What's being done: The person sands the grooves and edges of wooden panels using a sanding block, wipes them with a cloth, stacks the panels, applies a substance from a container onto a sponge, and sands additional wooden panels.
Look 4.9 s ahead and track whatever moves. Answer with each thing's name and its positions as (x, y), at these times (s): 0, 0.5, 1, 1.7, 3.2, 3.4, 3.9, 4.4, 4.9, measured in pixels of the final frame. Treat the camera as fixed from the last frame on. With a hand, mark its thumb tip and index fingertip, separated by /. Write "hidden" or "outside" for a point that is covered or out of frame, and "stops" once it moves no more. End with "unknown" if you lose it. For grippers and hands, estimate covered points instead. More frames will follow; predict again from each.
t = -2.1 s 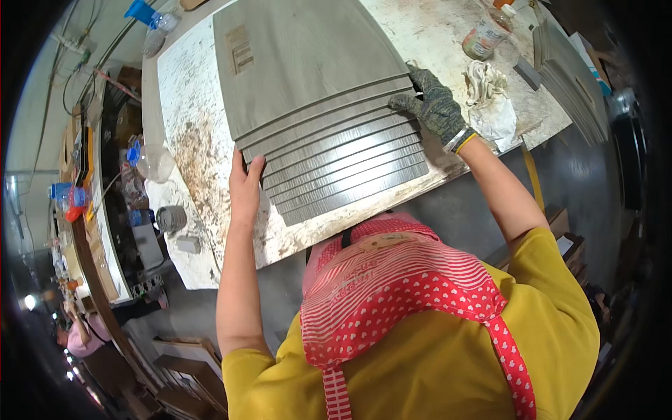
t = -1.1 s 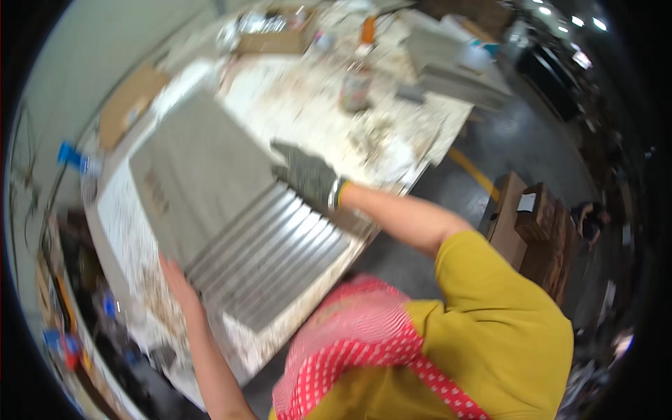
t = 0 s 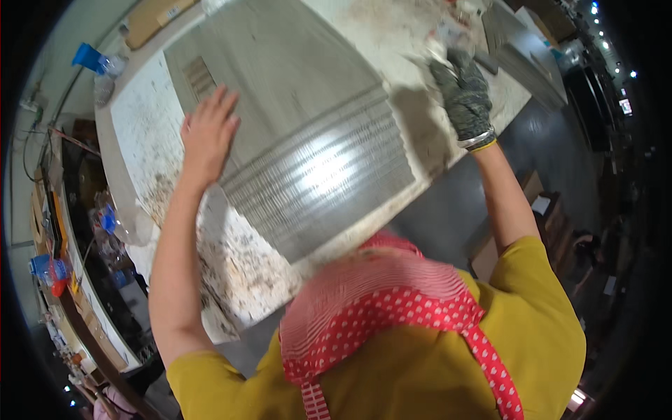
stack of grey wooden panels: (289, 121) (289, 121) (289, 121) (293, 101) (300, 136) (281, 117) stops
stained white cloth: (439, 58) (448, 98) (421, 160) (453, 89) stops
small grey sponge: (191, 305) (191, 305) (191, 305) (191, 305) (191, 305) (191, 305) (186, 304) (164, 274) (154, 278)
thin metal spatula: hidden hidden hidden hidden (156, 305) (156, 305) (156, 303) (149, 293) (140, 291)
left hand: (233, 120)/(231, 95) (231, 118)/(229, 92) (227, 116)/(228, 89) (300, 107)/(275, 75) (282, 260)/(263, 241) (241, 307)/(237, 294) (165, 293)/(159, 289) (144, 283)/(149, 285) (135, 277)/(142, 286)
right hand: (421, 69)/(418, 64) (449, 108)/(449, 101) (431, 161)/(418, 140) (337, 92)/(334, 80) (408, 122)/(402, 104) (342, 174)/(331, 148) (199, 311)/(192, 294) (175, 271)/(162, 259) (157, 267)/(150, 270)

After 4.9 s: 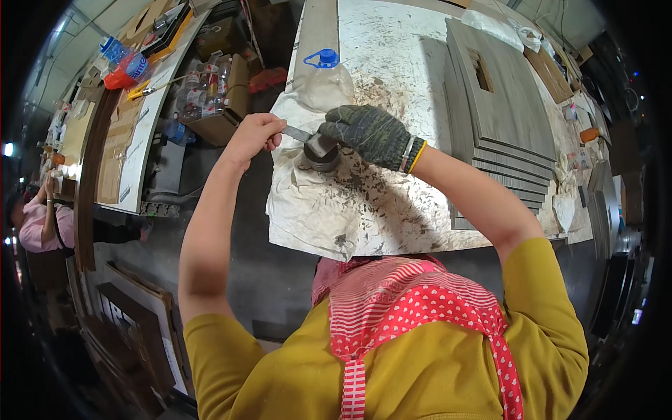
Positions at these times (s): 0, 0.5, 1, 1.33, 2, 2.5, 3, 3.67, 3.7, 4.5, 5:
small grey sponge: (324, 140) (345, 157) (338, 161) (338, 161) (343, 135) (340, 150) (329, 154) (534, 245) (532, 243) (463, 239) (527, 227)
thin metal spatula: (299, 134) (299, 150) (307, 152) (312, 150) (303, 151) (305, 146) (309, 148) hidden hidden hidden hidden
left hand: (283, 123)/(279, 136) (274, 152)/(277, 158) (285, 164)/(290, 168) (289, 162)/(294, 166) (281, 159)/(287, 166) (290, 152)/(293, 157) (289, 154)/(289, 151) (483, 91)/(487, 84) (491, 90)/(495, 83) (497, 96)/(499, 88) (492, 97)/(492, 88)
right hand: (342, 134)/(328, 130) (362, 153)/(345, 156) (359, 153)/(331, 158) (353, 155)/(333, 159) (353, 145)/(350, 138) (347, 158)/(344, 146) (339, 167)/(338, 150) (530, 250)/(537, 246) (528, 249)/(537, 245) (452, 258)/(458, 237) (521, 233)/(531, 224)

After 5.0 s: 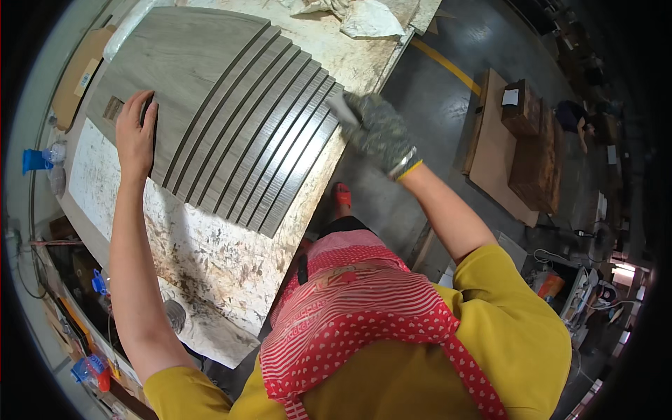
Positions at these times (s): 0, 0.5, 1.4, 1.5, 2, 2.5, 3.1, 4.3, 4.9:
small grey sponge: (341, 109) (294, 186) (254, 234) (299, 149) (285, 158) (335, 88) (228, 245) (317, 54) (210, 210)
right hand: (345, 122)/(345, 95) (303, 201)/(287, 172) (266, 251)/(249, 224) (301, 168)/(295, 135) (296, 168)/(280, 142) (335, 95)/(341, 75) (247, 253)/(224, 231) (317, 65)/(326, 40) (225, 221)/(203, 192)

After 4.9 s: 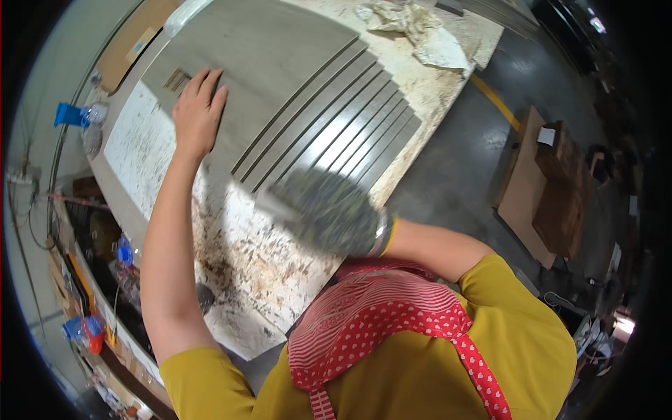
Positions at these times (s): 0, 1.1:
small grey sponge: (275, 208) (388, 48)
right hand: (288, 221)/(271, 190) (390, 57)/(396, 38)

